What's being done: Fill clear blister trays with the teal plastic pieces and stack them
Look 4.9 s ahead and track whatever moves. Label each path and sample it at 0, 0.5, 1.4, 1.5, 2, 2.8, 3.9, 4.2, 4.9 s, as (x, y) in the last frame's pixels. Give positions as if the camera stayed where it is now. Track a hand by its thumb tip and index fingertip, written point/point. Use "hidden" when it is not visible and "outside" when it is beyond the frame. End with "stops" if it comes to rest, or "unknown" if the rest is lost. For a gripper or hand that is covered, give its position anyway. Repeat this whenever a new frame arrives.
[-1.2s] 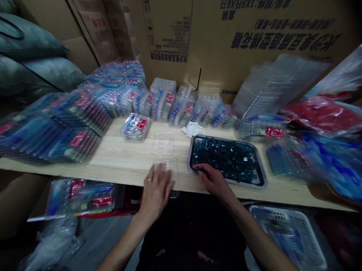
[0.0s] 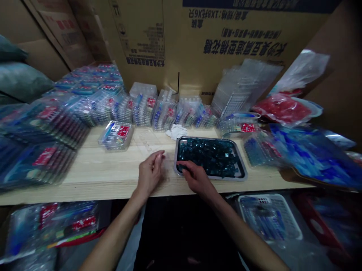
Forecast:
teal plastic piece: (182, 168) (176, 169) (181, 174) (180, 174) (161, 155) hidden hidden hidden hidden
teal plastic piece: hidden hidden hidden hidden hidden (194, 148) (173, 157) (171, 159) (166, 161)
left hand: (165, 157)/(168, 153) (177, 167)/(175, 163) (182, 177)/(185, 173) (183, 176)/(184, 174) (158, 155)/(162, 153) (165, 155)/(170, 155) (173, 155)/(171, 154) (174, 160)/(171, 156) (167, 160)/(161, 156)
right hand: (184, 171)/(176, 163) (179, 174)/(175, 170) (185, 178)/(182, 180) (184, 176)/(182, 179) (195, 155)/(189, 151) (196, 148)/(193, 150) (177, 161)/(174, 157) (175, 164)/(174, 161) (169, 163)/(174, 163)

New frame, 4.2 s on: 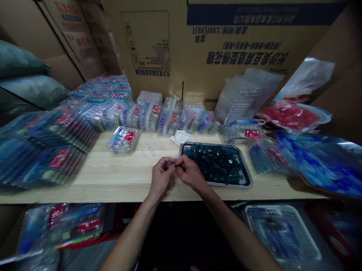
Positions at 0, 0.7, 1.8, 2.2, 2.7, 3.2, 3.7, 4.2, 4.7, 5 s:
teal plastic piece: (174, 164) (170, 166) (154, 164) (163, 167) (165, 169) hidden hidden hidden (165, 168) (165, 168)
teal plastic piece: hidden hidden (165, 193) (167, 193) (173, 178) (171, 172) (173, 173) (174, 173) (173, 176) (171, 175)
left hand: (177, 165)/(174, 161) (170, 165)/(165, 161) (161, 165)/(160, 159) (168, 169)/(170, 165) (164, 170)/(168, 164) (172, 171)/(173, 168) (174, 175)/(176, 170) (174, 174)/(174, 169) (173, 176)/(176, 172) (168, 175)/(168, 172)
right hand: (178, 169)/(177, 166) (173, 167)/(177, 168) (169, 195)/(167, 197) (167, 196)/(166, 195) (170, 182)/(170, 184) (173, 176)/(173, 174) (175, 174)/(174, 175) (176, 172)/(176, 174) (176, 177)/(175, 176) (176, 174)/(173, 174)

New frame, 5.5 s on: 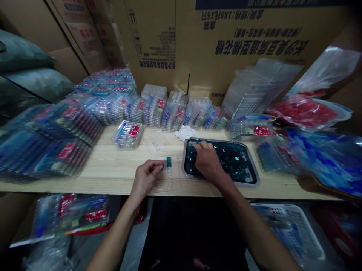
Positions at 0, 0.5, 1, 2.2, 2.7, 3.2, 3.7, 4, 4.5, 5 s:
clear blister tray: (165, 172) (163, 172) (165, 173) (162, 170) (167, 167) stops
teal plastic piece: (169, 159) (164, 161) (166, 163) (162, 159) (167, 155) stops
teal plastic piece: (169, 164) (168, 165) (167, 166) (164, 163) (168, 159) (170, 155) (170, 155) (170, 155) (170, 155) (169, 158)
teal plastic piece: (155, 169) (168, 169) (170, 171) (166, 167) (169, 165) (172, 159) hidden hidden hidden (171, 163)
teal plastic piece: hidden (203, 147) (201, 152) (171, 182) (172, 174) hidden hidden hidden hidden (173, 168)
teal plastic piece: hidden hidden hidden hidden hidden (202, 152) (192, 153) (189, 157) (185, 163) (175, 177)
left hand: (164, 167)/(164, 164) (169, 171)/(172, 171) (170, 177)/(172, 176) (169, 173)/(172, 173) (170, 175)/(173, 171) (176, 165)/(178, 163) (192, 157)/(189, 150) (188, 159)/(186, 152) (181, 164)/(180, 159) (174, 175)/(178, 178)
right hand: (197, 156)/(190, 150) (205, 147)/(204, 149) (198, 152)/(200, 154) (176, 194)/(168, 191) (178, 195)/(168, 191) (201, 156)/(201, 154) (196, 159)/(191, 150) (192, 160)/(188, 157) (188, 163)/(184, 163) (180, 188)/(174, 187)

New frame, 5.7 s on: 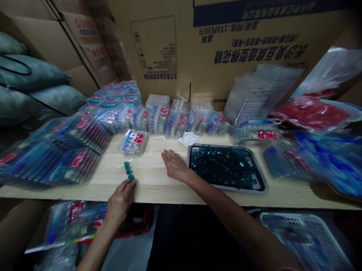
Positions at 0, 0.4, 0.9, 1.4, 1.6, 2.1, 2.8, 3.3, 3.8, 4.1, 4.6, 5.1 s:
clear blister tray: (161, 149) (158, 178) (167, 186) (161, 169) (164, 173) (170, 176) (171, 174) stops
teal plastic piece: (127, 164) (115, 165) stops
teal plastic piece: (128, 168) (119, 167) stops
teal plastic piece: hidden hidden hidden hidden hidden (213, 162) (196, 160) (190, 165) (191, 173) (169, 163) stops
left hand: (132, 189)/(137, 182) (152, 182)/(160, 174) (157, 191)/(164, 181) (157, 174)/(161, 166) (167, 182)/(166, 173) (171, 174)/(173, 170) (197, 160)/(197, 155) (190, 165)/(189, 162) (192, 175)/(191, 169) (172, 165)/(172, 162) (172, 164)/(176, 164) (170, 164)/(173, 160)
right hand: (170, 168)/(162, 155) (176, 187)/(172, 184) (196, 183)/(188, 178) (211, 165)/(206, 161) (213, 165)/(208, 162) (215, 165)/(213, 164) (199, 163)/(194, 155) (194, 167)/(190, 162) (194, 173)/(193, 175) (209, 164)/(206, 158) (217, 158)/(215, 155) (214, 155)/(214, 152)

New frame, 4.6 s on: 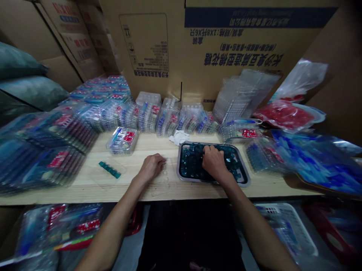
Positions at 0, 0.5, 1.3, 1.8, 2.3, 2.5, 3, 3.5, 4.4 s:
teal plastic piece: hidden hidden hidden hidden hidden hidden (202, 146) (186, 152) (181, 160)
left hand: (163, 162)/(167, 162) (161, 162)/(164, 157) (172, 156)/(171, 150) (162, 163)/(163, 160) (161, 161)/(164, 159) (162, 160)/(165, 160) (163, 165)/(167, 163) (186, 155)/(185, 151) (184, 160)/(182, 164)
right hand: (206, 155)/(205, 152) (204, 152)/(203, 150) (192, 157)/(188, 156) (201, 161)/(196, 157) (200, 163)/(195, 162) (198, 163)/(193, 162) (202, 150)/(201, 147) (191, 154)/(189, 152) (185, 159)/(187, 162)

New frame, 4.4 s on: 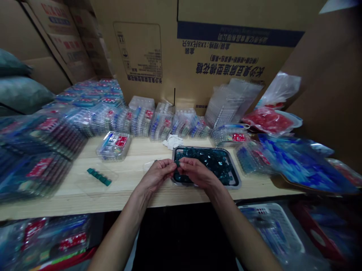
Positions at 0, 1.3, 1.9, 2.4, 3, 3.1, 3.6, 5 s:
teal plastic piece: (175, 166) (157, 166) stops
teal plastic piece: hidden hidden hidden (201, 152) (195, 152) (193, 154) (191, 152) (158, 174)
left hand: (179, 165)/(176, 169) (157, 174)/(162, 174) (171, 166)/(176, 164) (187, 164)/(191, 163) (195, 152)/(192, 150) (194, 152)/(190, 150) (189, 155)/(192, 150) (157, 173)/(160, 170)
right hand: (180, 164)/(181, 168) (218, 156)/(211, 153) (204, 155)/(201, 150) (204, 154)/(202, 153) (197, 156)/(194, 155) (197, 155)/(194, 151) (195, 153)/(192, 149) (192, 160)/(187, 158)

